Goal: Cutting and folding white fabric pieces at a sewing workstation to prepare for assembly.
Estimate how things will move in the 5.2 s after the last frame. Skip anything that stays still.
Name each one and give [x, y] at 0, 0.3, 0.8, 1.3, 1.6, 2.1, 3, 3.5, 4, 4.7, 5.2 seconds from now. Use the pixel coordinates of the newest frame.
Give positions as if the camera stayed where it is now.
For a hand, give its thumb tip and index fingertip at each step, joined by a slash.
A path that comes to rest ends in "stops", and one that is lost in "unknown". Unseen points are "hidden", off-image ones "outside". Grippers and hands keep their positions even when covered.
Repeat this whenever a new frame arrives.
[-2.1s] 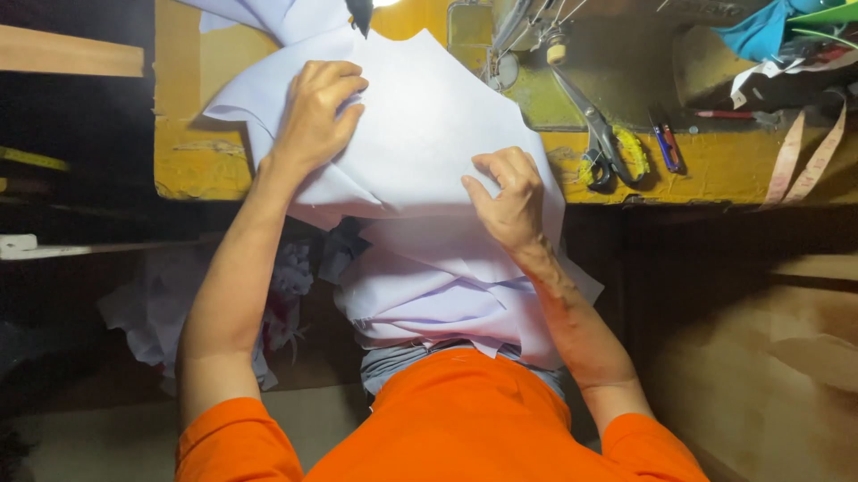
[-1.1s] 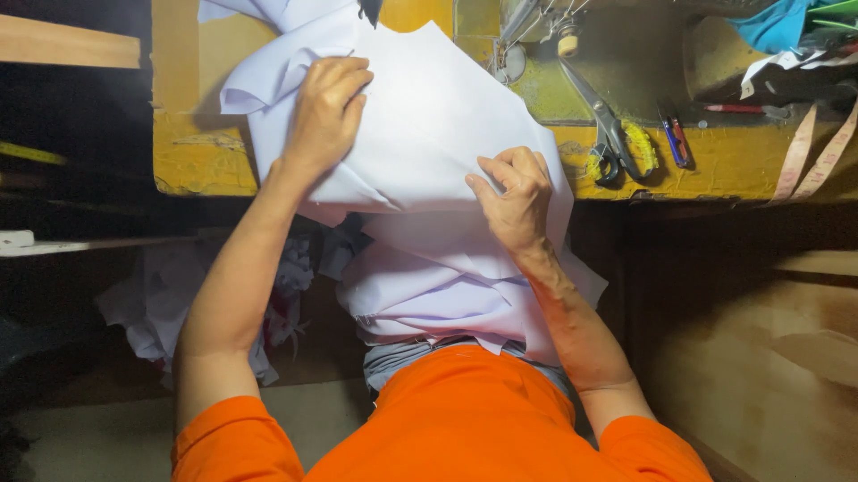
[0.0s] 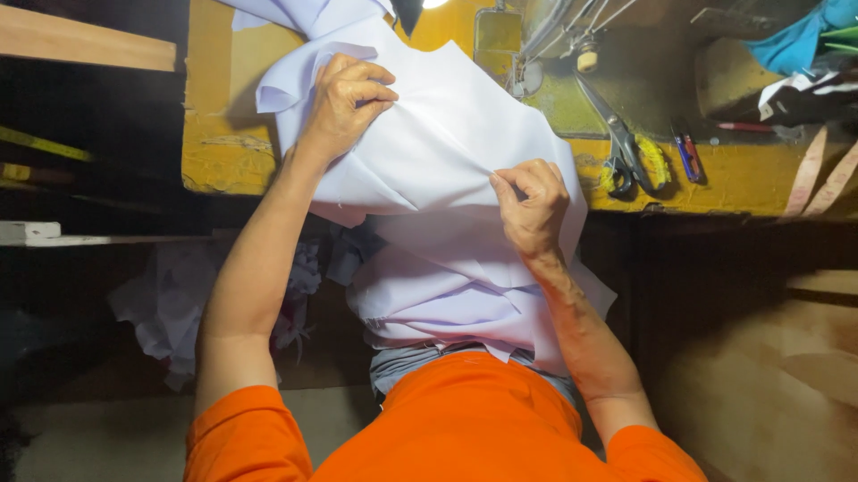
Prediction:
white fabric garment panel: [429, 141] [425, 169] [461, 206] [476, 200] [480, 199] [479, 182] [479, 170] [463, 174] [461, 174] [463, 176] [464, 165]
left hand: [393, 101]/[395, 102] [368, 103]/[375, 105] [485, 90]/[483, 101] [511, 87]/[503, 92] [489, 120]/[507, 106] [490, 99]/[519, 76] [492, 77]/[521, 57] [502, 129]/[520, 103] [503, 123]/[519, 98] [496, 129]/[516, 107] [487, 186]/[522, 161]
right hand: [495, 176]/[498, 181] [486, 195]/[490, 202] [520, 234]/[529, 212] [538, 222]/[540, 202] [530, 220]/[534, 205] [532, 202]/[538, 197] [539, 182]/[542, 173] [656, 166]/[666, 157] [773, 122]/[801, 106] [611, 198]/[603, 193] [527, 235]/[539, 202]

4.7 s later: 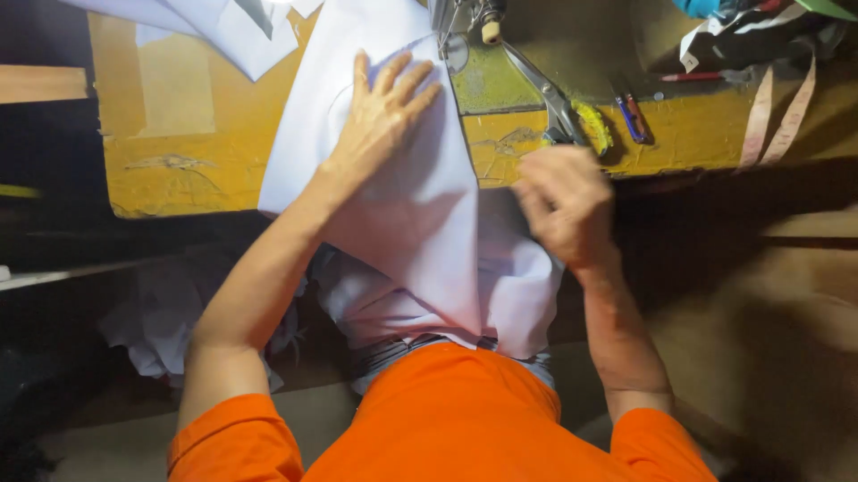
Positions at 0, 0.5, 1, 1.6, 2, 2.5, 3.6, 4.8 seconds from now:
white fabric garment panel: [395, 167] [388, 157] [381, 149] [373, 119] [365, 111] [364, 104] [362, 99] [342, 115]
left hand: [421, 114]/[438, 88] [423, 174]/[452, 144] [426, 155]/[445, 127] [421, 116]/[440, 90] [420, 158]/[447, 128] [419, 129]/[444, 100] [411, 65]/[437, 49] [364, 180]/[351, 156]
right hand: [531, 175]/[525, 170] [459, 223]/[468, 186] [455, 206]/[462, 174] [446, 181]/[454, 148] [445, 173]/[453, 138] [442, 154]/[451, 114] [430, 119]/[445, 74] [493, 209]/[489, 207]

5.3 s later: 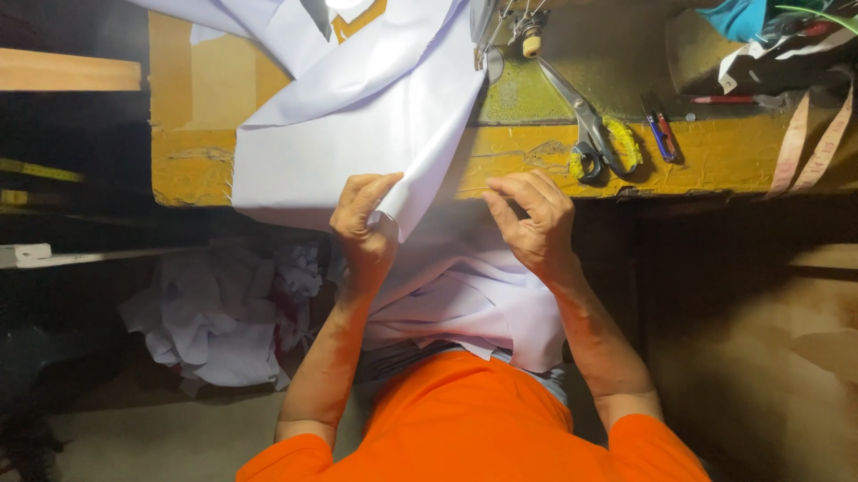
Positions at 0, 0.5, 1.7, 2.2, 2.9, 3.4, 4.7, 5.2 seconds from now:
white fabric garment panel: [375, 114] [379, 116] [390, 117] [384, 116] [369, 94] [375, 87] [374, 53] [363, 52]
left hand: [386, 194]/[400, 177] [408, 200]/[422, 191] [466, 205]/[481, 173] [453, 182]/[475, 155] [444, 138]/[469, 118] [444, 132]/[470, 111] [443, 82]/[470, 63] [468, 13]/outside
right hand: [483, 191]/[488, 183] [481, 151]/[481, 140] [492, 185]/[483, 182] [498, 181]/[478, 174] [493, 150]/[469, 142] [510, 134]/[474, 121] [783, 87]/[782, 75] unknown

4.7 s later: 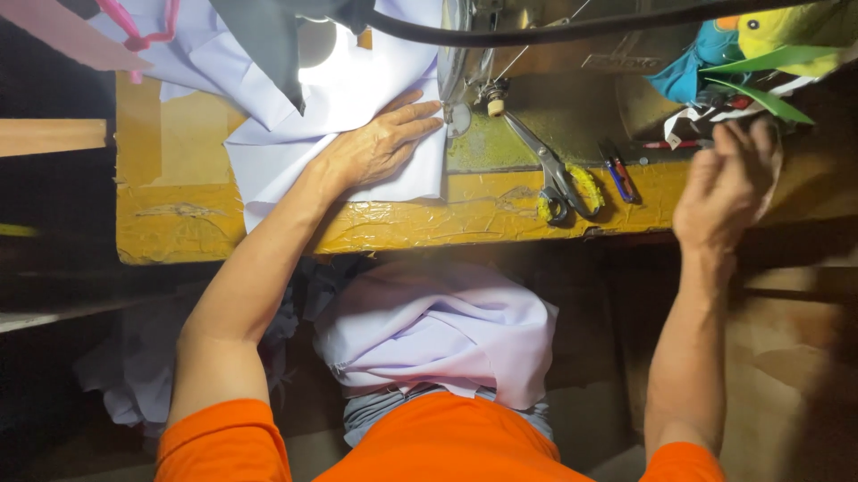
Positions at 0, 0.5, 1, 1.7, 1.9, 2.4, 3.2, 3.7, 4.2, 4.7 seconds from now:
white fabric garment panel: [349, 114] [337, 109] [336, 119] [285, 147] [283, 148] [268, 163] [237, 242] [252, 296] [389, 224] [408, 205]
scissors with yellow-wrapped handles: [554, 169] [554, 169] [554, 169] [551, 183] [501, 215] [450, 218] [517, 195] hidden hidden hidden
left hand: [416, 138]/[441, 121] [436, 73]/[442, 52] [403, 72]/[391, 48] [318, 144]/[301, 124] [323, 146]/[306, 130] [349, 180]/[322, 154] [70, 439]/[98, 412] outside [97, 323]/[126, 296] [219, 288]/[227, 287]

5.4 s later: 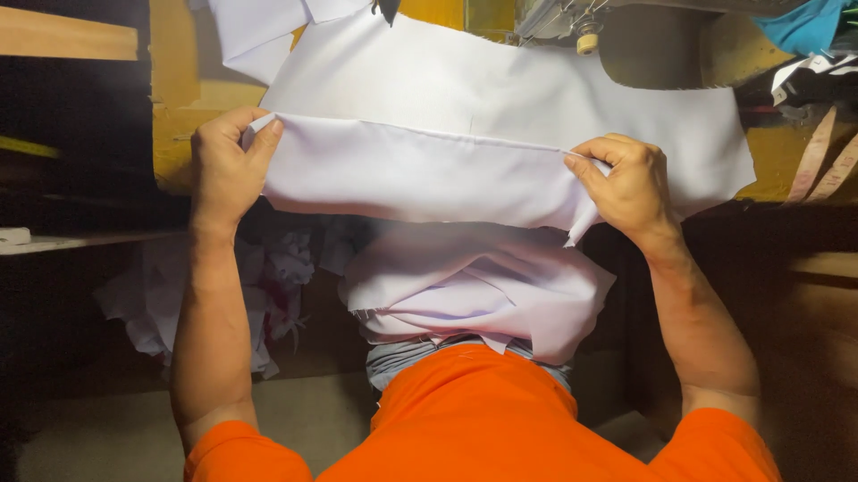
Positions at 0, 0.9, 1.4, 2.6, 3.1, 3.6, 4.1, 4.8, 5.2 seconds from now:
white fabric garment panel: [483, 134] [474, 131] [488, 140] [469, 128] [468, 129] [459, 165] [317, 212] [438, 180] [438, 171]
left hand: [273, 122]/[277, 128] [339, 128]/[338, 123] [342, 136]/[335, 145] [351, 116]/[346, 127] [355, 118]/[352, 124] [328, 127]/[320, 137] [332, 97]/[341, 103] [502, 82]/[499, 82] [496, 87]/[502, 77]
right hand: [569, 155]/[571, 159] [548, 146]/[553, 136] [378, 111]/[374, 114] [486, 119]/[484, 113] [470, 141]/[473, 130] [464, 154]/[473, 160] [454, 234]/[446, 221] [513, 182]/[542, 173] [514, 177]/[513, 111]

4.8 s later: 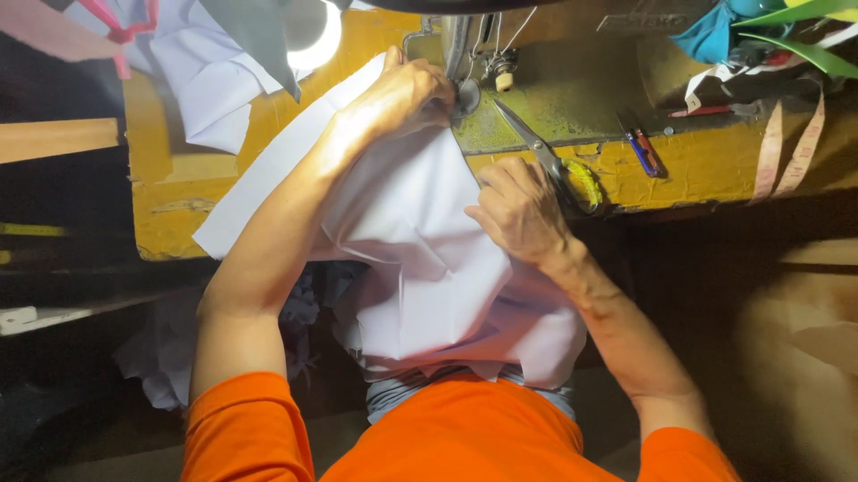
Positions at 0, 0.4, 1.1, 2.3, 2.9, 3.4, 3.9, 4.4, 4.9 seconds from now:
white fabric garment panel: [395, 221] [394, 212] [396, 209] [398, 182] [396, 172] [378, 175] [373, 173] [370, 165] [375, 166]
left hand: [447, 121]/[444, 121] [441, 127]/[445, 117] [438, 104]/[428, 114] [440, 59]/[432, 65] [441, 53]/[444, 53] [443, 158]/[456, 128] [440, 161]/[455, 128] [437, 152]/[452, 120] [449, 186]/[460, 176]
right hand: [466, 214]/[489, 204] [467, 210]/[454, 149] [471, 207]/[454, 144] [462, 179]/[456, 119] [461, 177]/[460, 118] [693, 114]/[707, 98] [694, 126]/[727, 104] [653, 184]/[662, 170] [487, 249]/[492, 248]

